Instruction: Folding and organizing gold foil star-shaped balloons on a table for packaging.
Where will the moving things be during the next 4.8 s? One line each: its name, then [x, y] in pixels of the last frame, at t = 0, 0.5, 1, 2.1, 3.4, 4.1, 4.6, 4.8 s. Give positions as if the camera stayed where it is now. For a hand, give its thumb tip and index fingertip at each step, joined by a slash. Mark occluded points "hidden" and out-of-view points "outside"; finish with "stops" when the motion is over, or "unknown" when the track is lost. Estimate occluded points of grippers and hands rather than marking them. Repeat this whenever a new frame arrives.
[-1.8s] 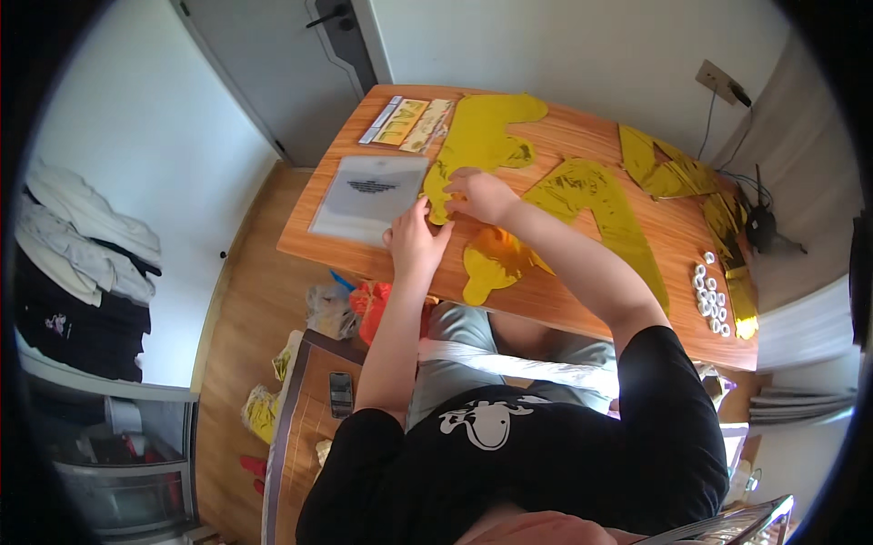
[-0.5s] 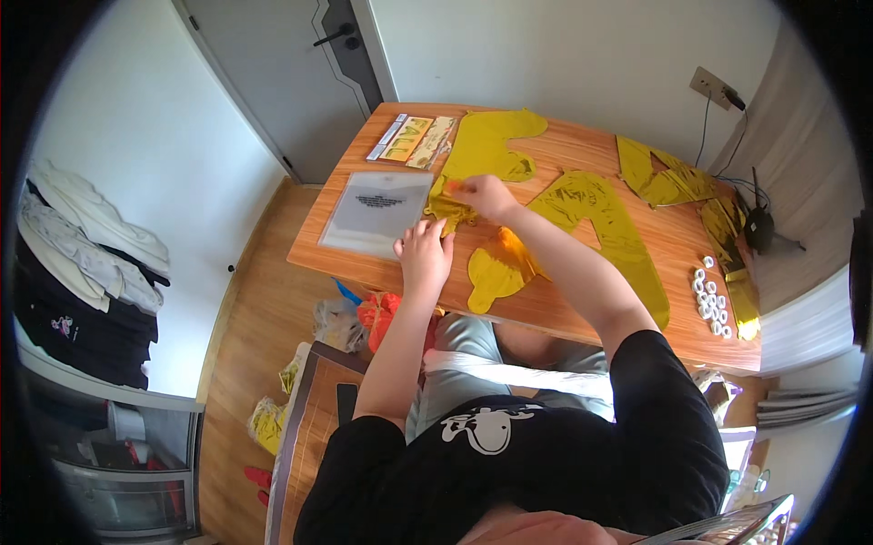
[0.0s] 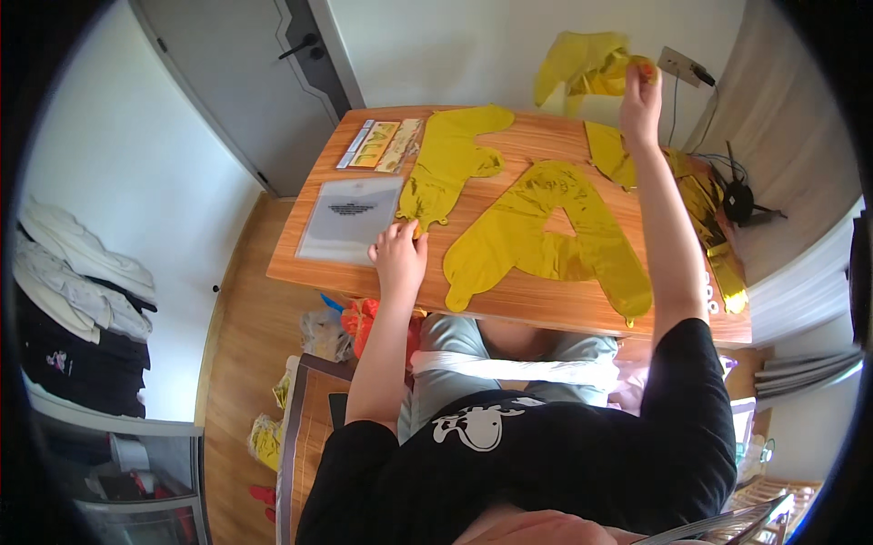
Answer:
gold foil letter F balloon: [584, 61] [613, 220] [604, 246] [588, 241] [544, 243] [555, 233] stops
left hand: [424, 237]/[415, 223] [487, 278]/[489, 248] [485, 278]/[486, 250] [488, 277]/[488, 248] [516, 239]/[509, 202] [501, 212]/[499, 187] stops
right hand: [640, 77]/[641, 69] [597, 295]/[587, 276] [555, 294]/[556, 262] [594, 200]/[605, 176] [544, 234]/[552, 200] [558, 274]/[560, 249] stops

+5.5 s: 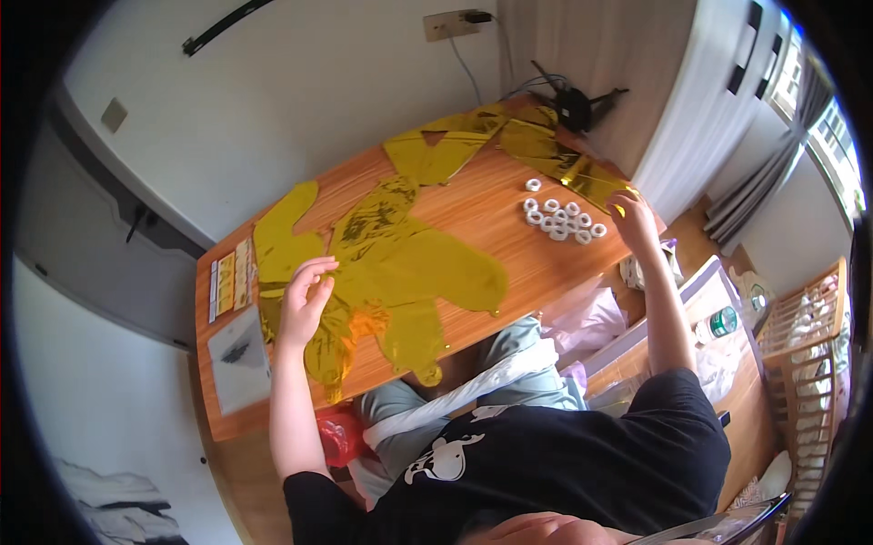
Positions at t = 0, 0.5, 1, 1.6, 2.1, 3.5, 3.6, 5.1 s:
gold foil letter L balloon: [562, 161] [561, 164] [552, 157] [548, 155] [552, 156] [576, 79] [582, 57] [555, 348]
left hand: [330, 278]/[334, 263] [561, 200]/[565, 190] [593, 189]/[590, 186] [591, 191]/[593, 177] [601, 195]/[605, 183] [588, 196]/[566, 170] [588, 196]/[564, 168] [516, 352]/[513, 334]
right hand: [605, 208]/[603, 200] [609, 205]/[610, 203] [613, 197]/[616, 192] [615, 194]/[618, 195] [619, 188]/[621, 191] [628, 48]/[629, 47] [642, 29]/[643, 28] [565, 321]/[561, 316]

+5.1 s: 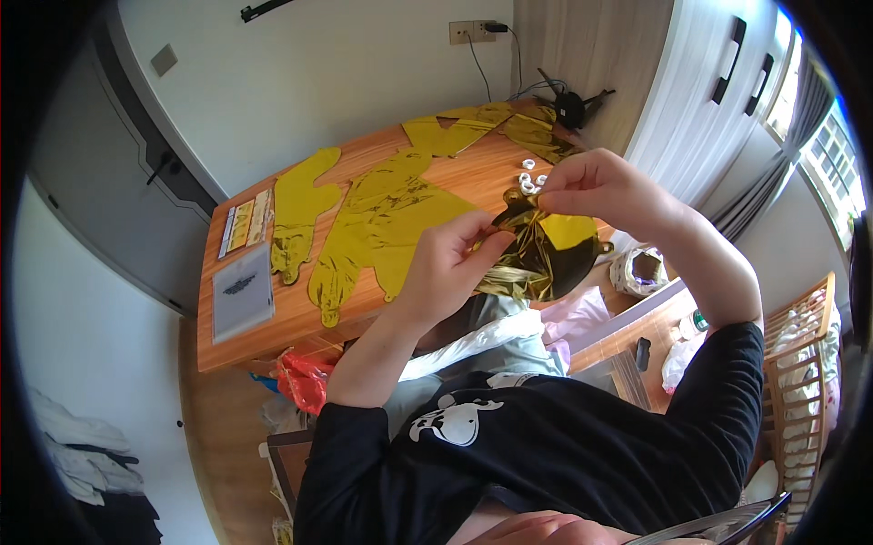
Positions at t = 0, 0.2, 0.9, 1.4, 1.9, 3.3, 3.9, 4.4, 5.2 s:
gold foil letter L balloon: [539, 252] [526, 267] [524, 281] [518, 267] [517, 281] [399, 227] [393, 227] [390, 235] [400, 231]
left hand: [505, 239]/[503, 227] [501, 255]/[493, 224] [502, 269]/[494, 262] [500, 263]/[491, 251] [440, 302]/[515, 316] [364, 210]/[350, 192] [369, 240]/[354, 218] [363, 240]/[345, 220] [376, 232]/[362, 206]
right hand: [543, 205]/[541, 207] [532, 233]/[543, 228] [529, 227]/[525, 235] [533, 241]/[516, 217] [582, 290]/[573, 278] [430, 281]/[420, 275] [417, 296]/[403, 277] [424, 304]/[399, 290] [441, 291]/[417, 282]

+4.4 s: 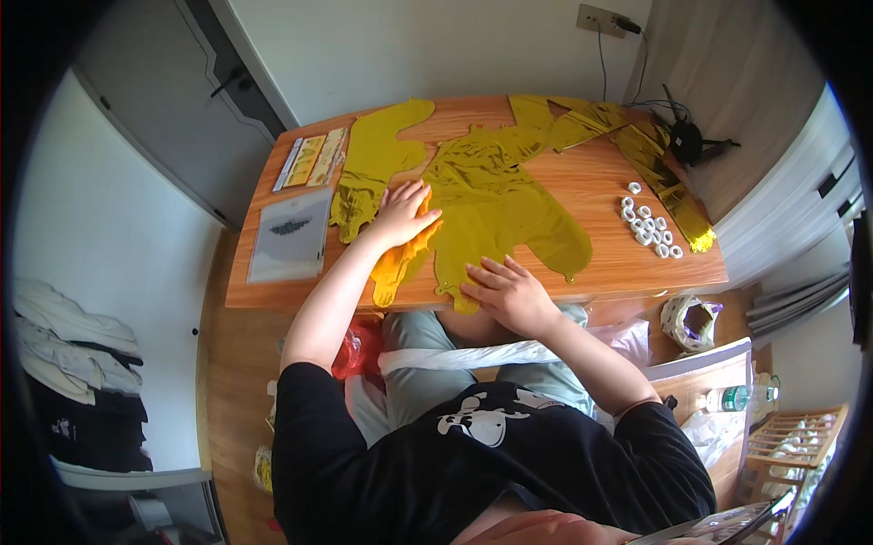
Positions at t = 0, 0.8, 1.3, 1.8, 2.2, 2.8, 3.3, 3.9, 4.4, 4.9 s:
gold foil letter L balloon: [472, 218] [484, 218] [489, 218] [484, 212] [487, 215] [486, 220] [487, 222] [486, 223] [488, 224] [501, 230]
left hand: [440, 212]/[425, 183] [457, 209]/[448, 175] [455, 200]/[442, 163] [455, 223]/[441, 177] [459, 225]/[450, 178] unknown
right hand: [487, 306]/[466, 284] [510, 299]/[488, 281] [539, 236]/[525, 216] [539, 209]/[532, 194] [540, 211]/[533, 194] [541, 212]/[532, 193] [541, 212]/[531, 192] [542, 216]/[531, 195] [543, 188]/[539, 169] [523, 135]/[547, 117]

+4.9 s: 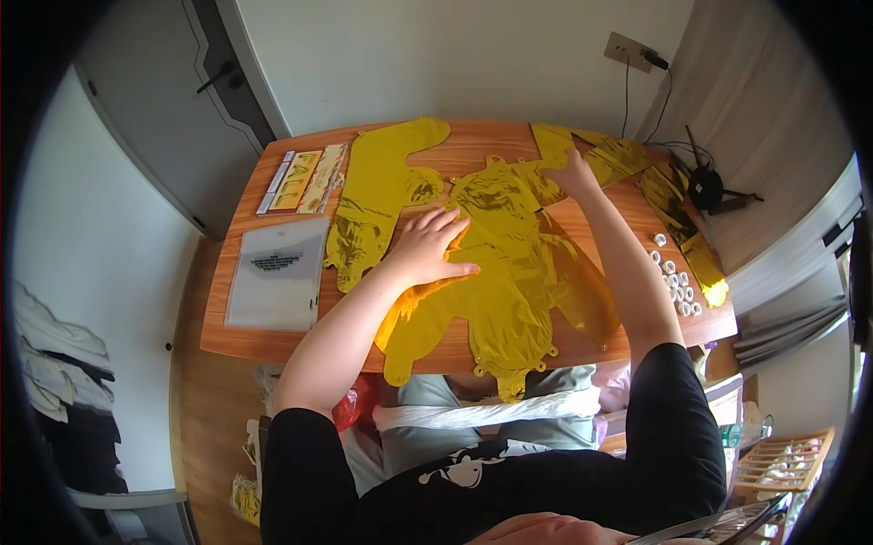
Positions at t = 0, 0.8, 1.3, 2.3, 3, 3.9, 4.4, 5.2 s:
gold foil letter A balloon: [439, 302] [439, 302] [439, 302] [439, 302] [439, 302] [439, 302] [553, 268] [562, 278]
right hand: [540, 170]/[565, 151] [530, 153]/[551, 123] [549, 175]/[561, 162] [511, 172]/[510, 162] [497, 190]/[500, 171] [547, 222]/[545, 206] [584, 297]/[578, 282] [597, 291]/[607, 263]

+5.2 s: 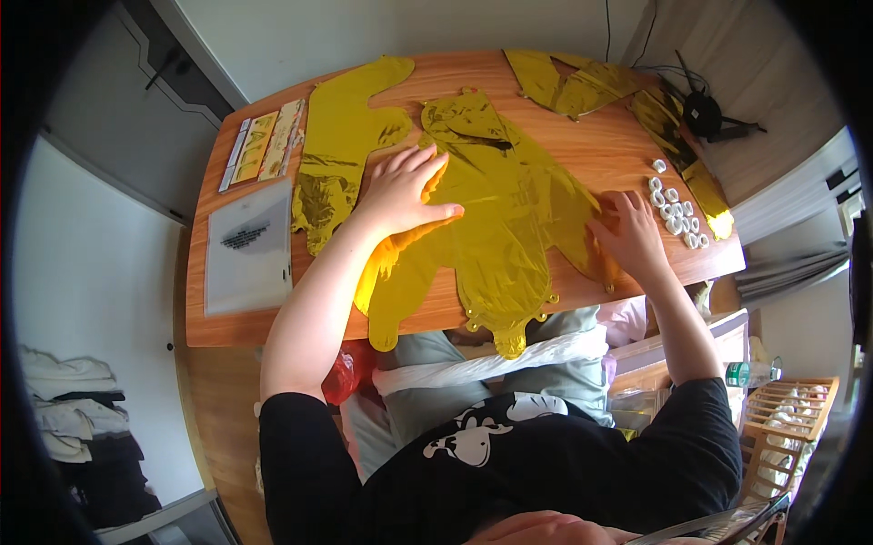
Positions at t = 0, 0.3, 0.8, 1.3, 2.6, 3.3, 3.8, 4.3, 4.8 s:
gold foil letter L balloon: hidden hidden [479, 218] [471, 190] [469, 193] [468, 188] [451, 182] [458, 184] [480, 194]
gold foil letter A balloon: [559, 211] [559, 207] [522, 212] [503, 232] [491, 249] [474, 245] [465, 246] [468, 247] [478, 250]
right hand: [598, 223]/[606, 193] [596, 221]/[607, 191] [529, 201]/[522, 201] [520, 176]/[519, 144] [484, 195]/[495, 142] [476, 194]/[492, 138] unknown

